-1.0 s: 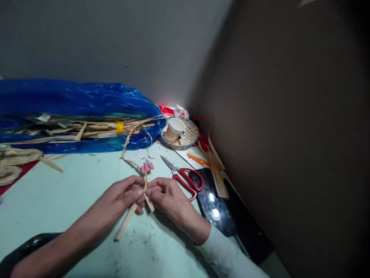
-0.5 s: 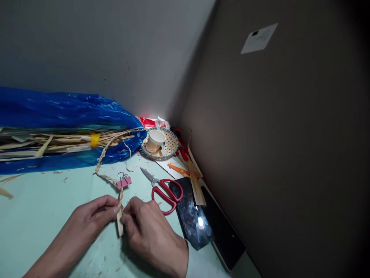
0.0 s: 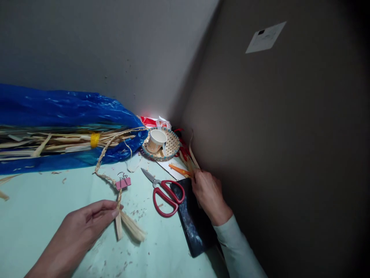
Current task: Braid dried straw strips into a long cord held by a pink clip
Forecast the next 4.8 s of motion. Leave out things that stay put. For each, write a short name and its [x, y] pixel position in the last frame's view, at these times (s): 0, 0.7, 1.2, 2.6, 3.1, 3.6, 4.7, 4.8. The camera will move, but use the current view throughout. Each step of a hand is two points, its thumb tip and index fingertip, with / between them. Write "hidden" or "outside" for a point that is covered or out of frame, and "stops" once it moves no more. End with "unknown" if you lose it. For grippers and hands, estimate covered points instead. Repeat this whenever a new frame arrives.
braided straw cord: [119, 191] [106, 181] [119, 195] [120, 194] [103, 180] [120, 194] stops
wide tan straw strip: [193, 170] [131, 224] [126, 223] [122, 223] [124, 231] [126, 235] [129, 244] [134, 231]
long tan straw strip: hidden hidden hidden hidden hidden hidden [150, 201] [178, 178]
left hand: [124, 203]/[118, 208] [125, 213]/[131, 209] [129, 206]/[133, 208] [128, 213]/[116, 224] [129, 210]/[126, 220] [128, 218]/[133, 213] [128, 215]/[128, 222] [128, 214]/[124, 225]
right hand: [197, 178]/[195, 182] [133, 217]/[131, 213] [128, 217]/[132, 224] [123, 221]/[126, 226] [124, 221]/[126, 207] [127, 213]/[128, 219] [146, 194]/[148, 205] [182, 177]/[181, 186]

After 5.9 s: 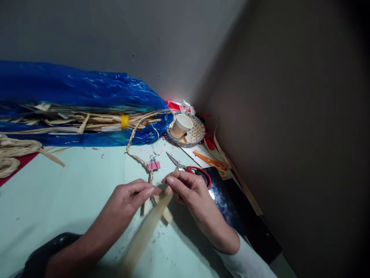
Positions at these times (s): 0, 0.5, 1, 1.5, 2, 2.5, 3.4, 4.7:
wide tan straw strip: [151, 221] [167, 224] [162, 235] [164, 250] [172, 240] [160, 243] hidden [170, 257]
left hand: [158, 187]/[161, 197] [155, 184]/[149, 179] [152, 180]/[149, 184] [154, 182]/[149, 185] [157, 186]/[148, 186] [158, 188]/[152, 191] [154, 188]/[151, 193] [150, 194]/[146, 205]
right hand: [167, 177]/[165, 190] [160, 191]/[161, 198] [157, 199]/[158, 199] [158, 197]/[156, 196] [156, 196]/[154, 204] [163, 193]/[162, 204] [146, 213]/[138, 213] [150, 190]/[151, 211]

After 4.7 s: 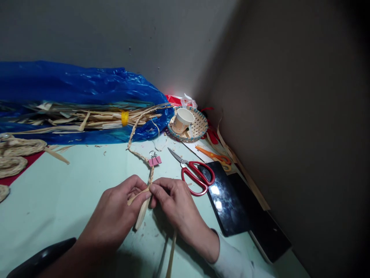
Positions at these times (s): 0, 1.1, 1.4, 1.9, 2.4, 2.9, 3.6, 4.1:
wide tan straw strip: [172, 251] [191, 244] [200, 254] [199, 239] [199, 228] [135, 227] [148, 234] hidden
left hand: [152, 190]/[148, 200] [156, 184]/[155, 185] [159, 184]/[155, 187] [159, 187]/[151, 196] [158, 185]/[152, 196] [157, 188]/[152, 193] [154, 191]/[151, 191] [149, 210]/[158, 206]
right hand: [152, 185]/[153, 206] [154, 185]/[154, 202] [156, 188]/[151, 208] [166, 197]/[160, 201] [149, 210]/[144, 206] [155, 187]/[151, 203] [152, 189]/[153, 198] [152, 189]/[153, 196]

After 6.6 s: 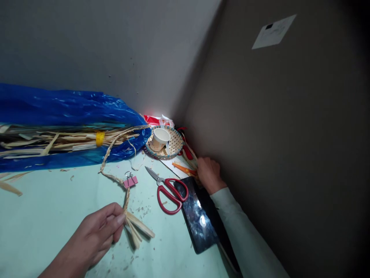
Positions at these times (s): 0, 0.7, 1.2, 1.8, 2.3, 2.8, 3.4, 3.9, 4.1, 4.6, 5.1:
long tan straw strip: hidden [198, 233] [175, 245] [176, 227] [176, 215] [182, 218] [158, 239] [142, 245] [139, 247] [138, 250] [137, 259]
pale tapered straw strip: [193, 154] [163, 193] [153, 201] [186, 162] stops
left hand: [133, 211]/[120, 227] [132, 214]/[131, 219] [131, 215]/[128, 227] [131, 216]/[128, 226] [132, 216]/[127, 229] [128, 219]/[126, 214] [131, 216]/[128, 212] [129, 215]/[127, 215] [130, 216]/[129, 214] [133, 214]/[125, 230] [134, 218]/[124, 225]
right hand: [204, 165]/[200, 167] [158, 198]/[167, 203] [146, 203]/[159, 209] [208, 154]/[200, 155] [175, 182]/[171, 176] [169, 212]/[165, 214] [138, 215]/[149, 215] [132, 216]/[136, 219] [131, 222]/[133, 220] [128, 239]/[130, 220] [130, 250]/[136, 226]

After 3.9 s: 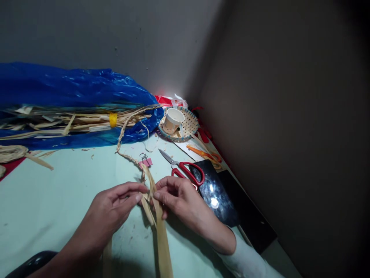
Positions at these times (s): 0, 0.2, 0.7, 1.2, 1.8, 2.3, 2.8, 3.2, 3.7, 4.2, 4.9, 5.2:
braided straw cord: [142, 168] [141, 169] [142, 171] [142, 176] [141, 175] [140, 175] [127, 167] [125, 167] [124, 164] [139, 175] [140, 178] [142, 175]
wide tan straw strip: [108, 255] [107, 258] [110, 256] [110, 265] [109, 272] [109, 269] [107, 277] outside [107, 276] outside outside [110, 273]
long tan straw strip: [160, 222] [157, 223] [156, 225] [156, 233] [157, 226] [152, 228] [152, 223] [151, 219] [151, 219] [149, 223] [143, 239] [147, 230]
narrow tan straw strip: hidden hidden hidden hidden hidden hidden hidden hidden hidden hidden [180, 188] [304, 163]
left hand: [146, 192]/[144, 193] [147, 193]/[146, 192] [149, 192]/[143, 206] [150, 196]/[142, 201] [151, 191]/[146, 199] [149, 197]/[149, 202] [150, 198]/[151, 198] [151, 201]/[150, 204] [150, 200]/[151, 203] [152, 202]/[149, 207] [153, 201]/[150, 205] [151, 197]/[150, 202]
right hand: [149, 194]/[153, 197] [148, 200]/[150, 197] [146, 214]/[147, 197] [149, 225]/[153, 203] [143, 218]/[158, 209] [141, 209]/[150, 196] [147, 205]/[153, 202] [149, 199]/[152, 202] [150, 197]/[153, 202] [148, 198]/[151, 204] [175, 191]/[182, 205] [289, 141]/[288, 151]

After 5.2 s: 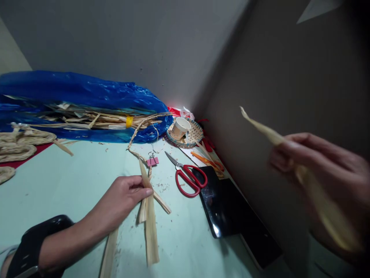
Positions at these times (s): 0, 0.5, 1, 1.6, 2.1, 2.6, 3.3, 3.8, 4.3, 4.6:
braided straw cord: [149, 168] [143, 159] [150, 165] stops
long tan straw strip: [150, 216] [150, 218] [171, 216] [158, 204] [156, 196] [157, 198] [148, 206] [155, 198] [157, 203] [152, 195]
narrow tan straw strip: [301, 170] [227, 181] stops
left hand: [155, 189]/[153, 195] [156, 187]/[151, 195] [150, 184]/[152, 184] [150, 180]/[152, 183] [150, 184]/[150, 187] [151, 185]/[153, 184] [151, 187]/[153, 183] [150, 187]/[153, 183] [151, 185]/[154, 185] [150, 193]/[153, 187]
right hand: [280, 142]/[281, 151] [139, 173]/[134, 181] [160, 184]/[160, 191] [159, 205]/[158, 213] [157, 214]/[157, 220] [162, 202]/[162, 211] [154, 209]/[154, 219] [159, 202]/[156, 211] [164, 201]/[164, 216] [159, 194]/[159, 210]

